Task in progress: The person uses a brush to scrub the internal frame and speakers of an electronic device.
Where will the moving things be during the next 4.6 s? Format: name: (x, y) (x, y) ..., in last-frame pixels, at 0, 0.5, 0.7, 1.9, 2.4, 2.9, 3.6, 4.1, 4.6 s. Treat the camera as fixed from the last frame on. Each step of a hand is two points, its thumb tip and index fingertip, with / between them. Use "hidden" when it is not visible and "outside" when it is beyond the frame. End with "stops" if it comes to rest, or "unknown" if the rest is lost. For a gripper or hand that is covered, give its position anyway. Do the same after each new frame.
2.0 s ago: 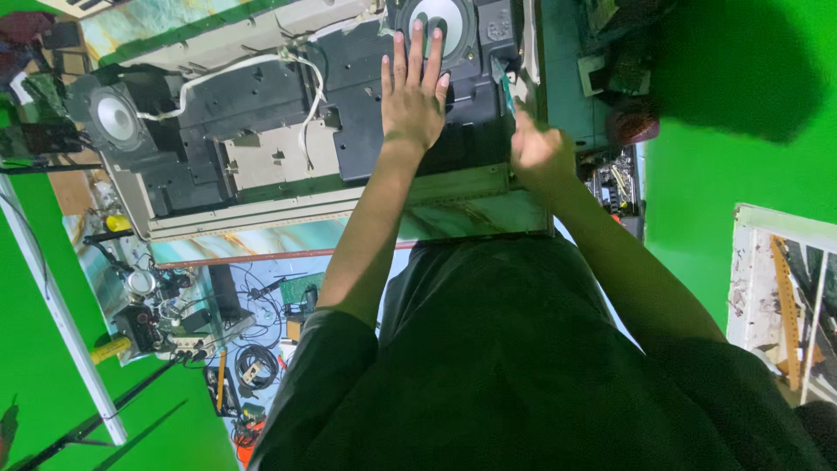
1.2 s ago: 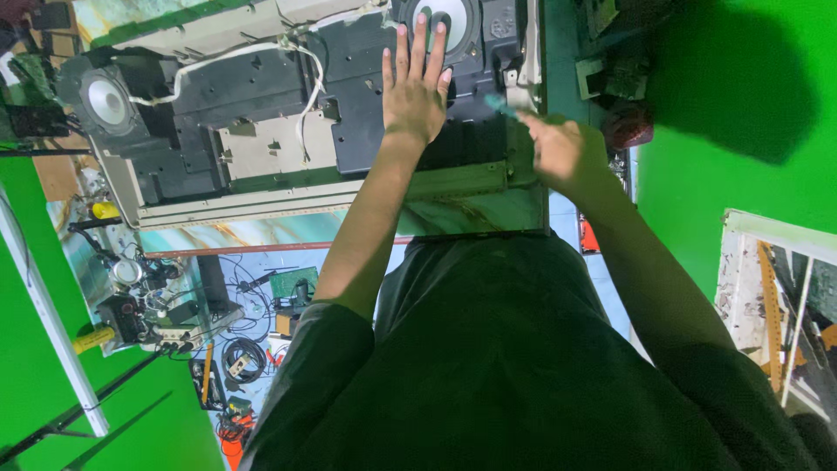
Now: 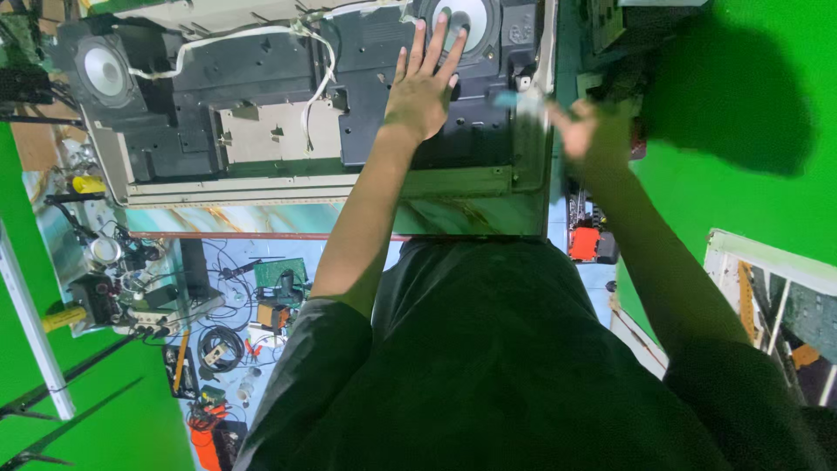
teal toothbrush: (526, 105) (544, 152) (541, 115) (522, 116) (520, 119) (529, 143) (525, 149) (516, 127) (531, 71)
right hand: (560, 129)/(540, 107) (582, 149)/(554, 141) (575, 142)/(555, 132) (516, 160)/(516, 164) (525, 164)/(526, 173) (541, 171)/(541, 165) (543, 182)/(544, 176) (520, 177)/(521, 182) (547, 134)/(543, 131)

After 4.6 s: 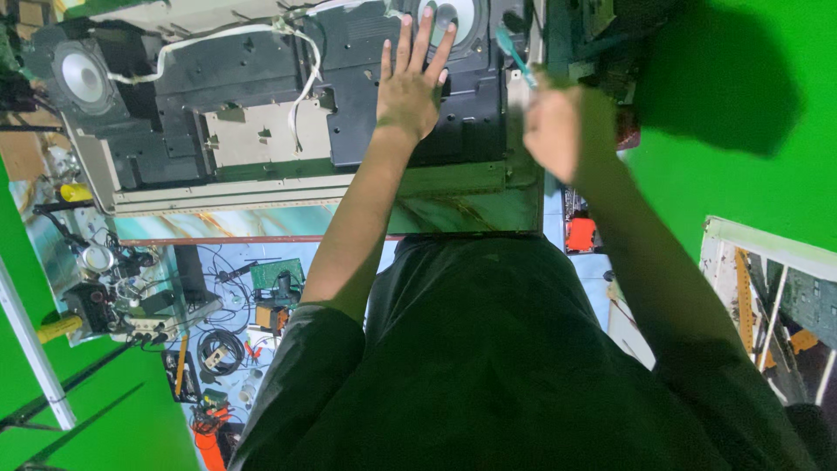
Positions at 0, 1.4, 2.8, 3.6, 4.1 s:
teal toothbrush: (519, 60) (553, 52) (542, 59) (535, 12) (529, 22)
right hand: (537, 124)/(533, 121) (584, 62)/(587, 60) (569, 62)/(574, 76) (537, 95)/(540, 51) (517, 84)/(523, 59)

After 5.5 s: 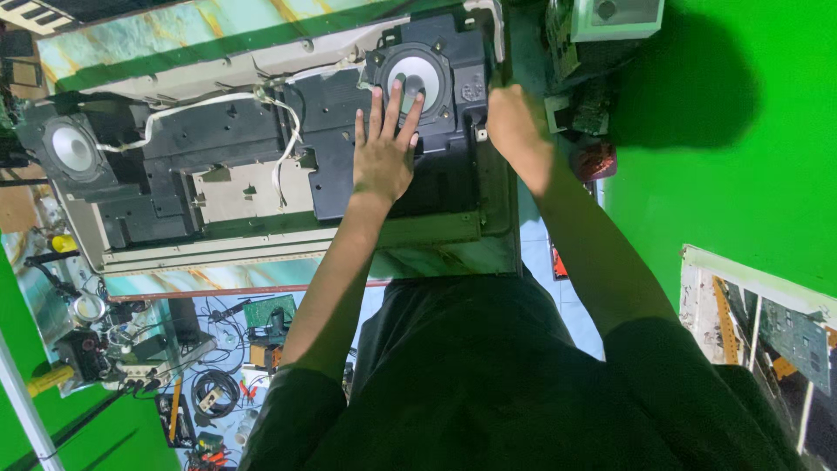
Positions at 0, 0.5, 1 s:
teal toothbrush: (497, 81) (505, 111) (511, 135)
right hand: (501, 112)/(498, 114) (524, 163)/(524, 152) (537, 175)/(530, 149)

